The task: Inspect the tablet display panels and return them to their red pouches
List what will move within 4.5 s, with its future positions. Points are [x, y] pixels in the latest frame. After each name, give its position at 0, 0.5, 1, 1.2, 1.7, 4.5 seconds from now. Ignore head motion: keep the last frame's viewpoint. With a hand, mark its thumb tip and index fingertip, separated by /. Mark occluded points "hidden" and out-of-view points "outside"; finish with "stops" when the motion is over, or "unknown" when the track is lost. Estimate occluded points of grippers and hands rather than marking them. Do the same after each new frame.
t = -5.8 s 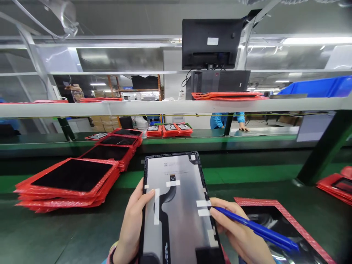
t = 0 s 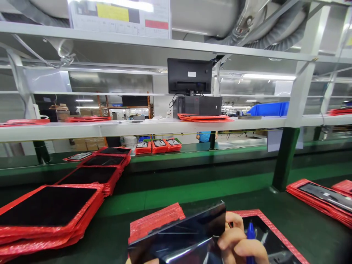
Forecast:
blue pen: hidden [234, 222] [225, 221] [222, 222] [224, 225] [212, 227]
tablet display panel: hidden [182, 231] [174, 233] [162, 235] [163, 238] outside
red bubble-wrap pouch: [157, 222] [157, 222] [157, 222] [157, 222] [157, 222] [178, 257]

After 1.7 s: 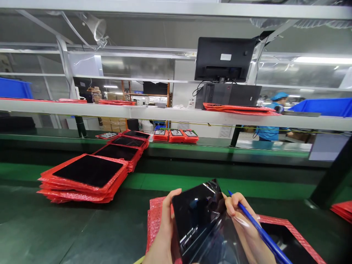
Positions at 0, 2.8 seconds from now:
blue pen: [259, 228] [230, 224]
tablet display panel: [206, 226] [184, 244]
red bubble-wrap pouch: [158, 224] [196, 241]
left hand: [181, 213]/[178, 185] [162, 208]/[154, 205]
right hand: [230, 206]/[234, 211] [215, 210]/[216, 213]

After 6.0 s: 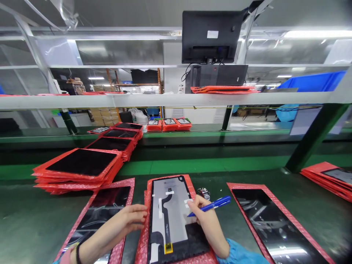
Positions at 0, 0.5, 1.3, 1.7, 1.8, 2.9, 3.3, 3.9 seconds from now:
blue pen: [210, 206] [216, 202] [237, 184] [222, 180] [221, 181] [224, 180] [218, 177] [219, 190]
tablet display panel: [173, 219] [174, 215] [177, 186] [170, 175] [170, 173] [167, 170] [175, 171] [182, 169]
left hand: [147, 215]/[149, 209] [151, 201]/[151, 202] [164, 173]/[160, 157] [160, 169]/[153, 154] [160, 168]/[152, 155] [158, 167]/[155, 160] [167, 182]/[182, 175] [165, 176]/[168, 178]
right hand: [188, 200]/[199, 212] [206, 186]/[206, 200] [214, 167]/[205, 167] [199, 171]/[194, 166] [198, 173]/[194, 168] [204, 165]/[200, 158] [206, 170]/[193, 166] [203, 184]/[196, 165]

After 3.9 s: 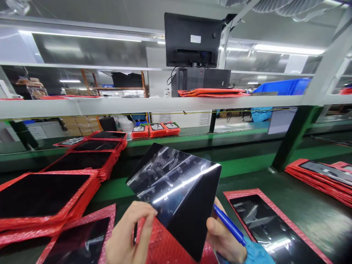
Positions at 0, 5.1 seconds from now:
blue pen: [228, 224] [232, 205]
tablet display panel: [176, 194] [181, 216]
left hand: [153, 212]/[158, 216] [168, 238]/[137, 189]
right hand: [207, 219]/[193, 184] [209, 190]/[216, 191]

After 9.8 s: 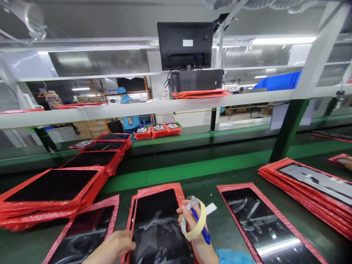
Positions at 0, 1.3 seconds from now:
blue pen: [200, 224] [286, 248]
roll of yellowish tape: [194, 219] [268, 236]
right hand: [182, 208]/[182, 204] [268, 229]/[258, 220]

